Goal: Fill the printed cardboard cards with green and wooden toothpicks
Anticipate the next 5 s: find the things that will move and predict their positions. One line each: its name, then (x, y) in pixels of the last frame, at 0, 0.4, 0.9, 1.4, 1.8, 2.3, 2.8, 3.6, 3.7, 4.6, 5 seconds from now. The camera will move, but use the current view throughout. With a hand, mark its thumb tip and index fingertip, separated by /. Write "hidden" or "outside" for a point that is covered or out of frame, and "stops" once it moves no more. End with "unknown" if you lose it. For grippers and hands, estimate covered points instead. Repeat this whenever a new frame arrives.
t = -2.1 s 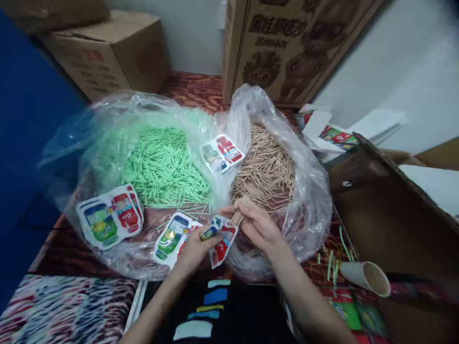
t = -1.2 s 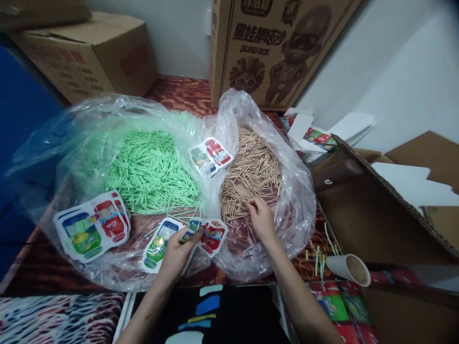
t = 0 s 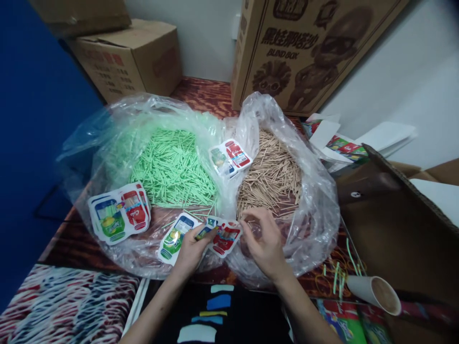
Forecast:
printed soda-can card pouch: (219, 235) (213, 233) (193, 237) (111, 213) stops
bunch of green toothpicks: hidden hidden hidden hidden hidden hidden (206, 187) (205, 206) (207, 203) (208, 223) (209, 216)
left hand: (216, 231)/(216, 236) (212, 230)/(212, 234) (197, 235)/(197, 230) (98, 202)/(96, 200) (117, 210)/(103, 199) (164, 210)/(166, 204) (183, 190)/(186, 187) (180, 170)/(184, 173) (176, 166)/(181, 169) (185, 189)/(188, 191) (193, 192)/(197, 194)
right hand: (244, 222)/(240, 215) (234, 223)/(228, 221) (201, 234)/(205, 238) (197, 196)/(196, 195) (197, 191)/(195, 190) (197, 195)/(193, 195) (198, 175)/(202, 179) (195, 202)/(196, 201) (199, 204)/(199, 203) (203, 222)/(199, 224) (204, 214)/(200, 217)

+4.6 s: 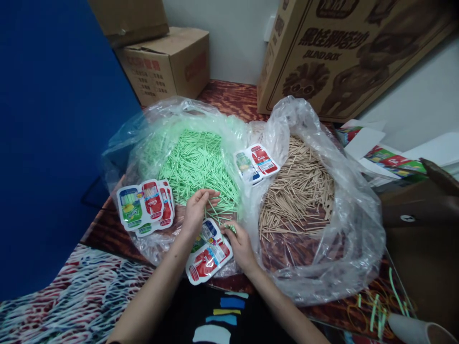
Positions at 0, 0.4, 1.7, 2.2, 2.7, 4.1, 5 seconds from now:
printed soda-can card pouch: (208, 252) (208, 252) (208, 252) (208, 252) (208, 252) (212, 244) (228, 258)
bunch of green toothpicks: (231, 228) (234, 221) (234, 228) (235, 227) (237, 227) (235, 225) (242, 214)
left hand: (211, 191)/(213, 193) (220, 196)/(223, 198) unknown
right hand: (226, 227)/(222, 228) (229, 219)/(224, 221) (229, 227)/(224, 229) (230, 227)/(225, 230) (230, 226)/(226, 229) (233, 220)/(229, 221) (237, 210)/(233, 213)

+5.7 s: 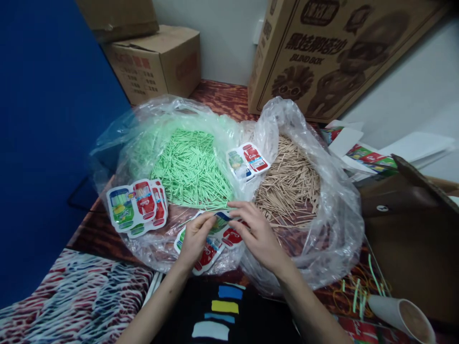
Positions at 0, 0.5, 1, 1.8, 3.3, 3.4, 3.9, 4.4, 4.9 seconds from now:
printed soda-can card pouch: (223, 228) (228, 244) (232, 238) (238, 239) (234, 217) (227, 215) (225, 220) (224, 221) (228, 223)
bunch of wooden toothpicks: hidden hidden hidden hidden (270, 230) (278, 232) (269, 239) stops
left hand: (214, 219)/(219, 218) (226, 245)/(227, 233) (234, 236)/(231, 237) (243, 236)/(239, 241) (242, 219)/(238, 217) (235, 215)/(230, 212) (230, 220)/(224, 216) (229, 221)/(224, 215) (234, 221)/(228, 217)
right hand: (234, 220)/(228, 218) (231, 224)/(227, 229) (244, 227)/(250, 241) (276, 200)/(274, 201) (264, 238)/(261, 239) (272, 233)/(268, 235) (265, 239)/(261, 236) (265, 240)/(259, 241) (265, 240)/(259, 241)

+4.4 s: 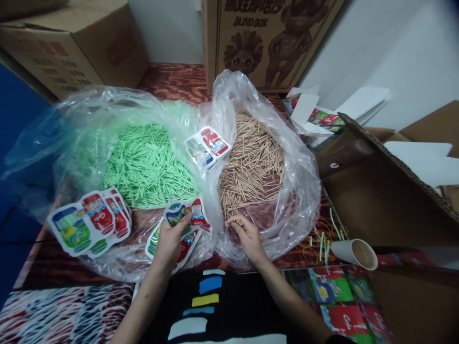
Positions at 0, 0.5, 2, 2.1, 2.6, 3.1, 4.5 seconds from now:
printed soda-can card pouch: (187, 215) (191, 217) (198, 224) (197, 224) (205, 229) (212, 238) (198, 231)
bunch of wooden toothpicks: (236, 222) (236, 222) (236, 199) (233, 201) (239, 206) (226, 206) hidden
left hand: (191, 214)/(187, 209) (195, 214)/(191, 211) (200, 223)/(200, 220) (201, 223)/(200, 222) (206, 227)/(206, 229) (214, 234)/(212, 231) (198, 227)/(200, 228)
right hand: (233, 222)/(227, 224) (233, 223)/(228, 225) (238, 196)/(238, 201) (233, 199)/(232, 203) (237, 195)/(236, 192) (228, 187)/(227, 191) (210, 226)/(203, 227)

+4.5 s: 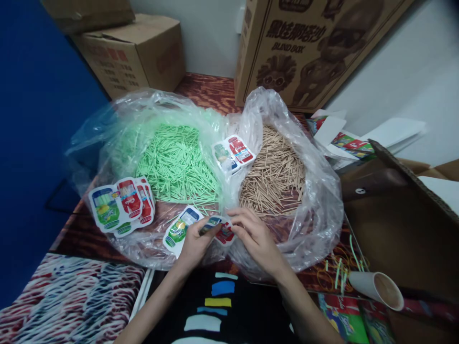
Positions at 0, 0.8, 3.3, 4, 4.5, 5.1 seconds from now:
printed soda-can card pouch: (219, 229) (122, 205) (126, 208) stops
bunch of green toothpicks: hidden hidden (212, 192) (203, 237) (211, 208) (214, 216)
left hand: (220, 225)/(220, 228) (119, 201)/(94, 194) (176, 268)/(177, 259) (202, 207)/(208, 209) (208, 237)/(207, 217) (178, 223)/(173, 212)
right hand: (236, 226)/(227, 226) (209, 212)/(207, 213) (203, 193)/(210, 197) (194, 236)/(193, 240) (205, 209)/(204, 209) (208, 215)/(205, 217)

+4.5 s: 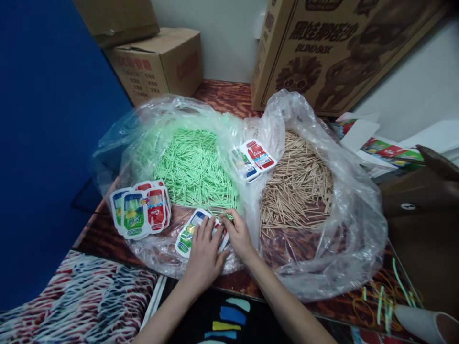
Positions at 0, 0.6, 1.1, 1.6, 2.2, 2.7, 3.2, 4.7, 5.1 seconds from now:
printed soda-can card pouch: (199, 237) (203, 244) (206, 245) (206, 248) (206, 243) (204, 248) (230, 262) (241, 250) (238, 251)
bunch of green toothpicks: (229, 217) (233, 226) (234, 227) (233, 227) (234, 227) (242, 222) (240, 215) hidden hidden
left hand: (224, 248)/(224, 226) (194, 230)/(189, 218) (194, 230)/(193, 234) (193, 231)/(198, 228) (190, 228)/(193, 220) (187, 228)/(187, 230) (218, 233)/(217, 236) (237, 249)/(232, 255) (238, 249)/(236, 256)
right hand: (223, 217)/(222, 218) (226, 224)/(223, 226) (226, 224)/(222, 228) (225, 225)/(221, 227) (225, 225)/(222, 227) (234, 217)/(228, 220) (238, 203)/(239, 206) (244, 243)/(233, 234) (239, 246)/(227, 241)

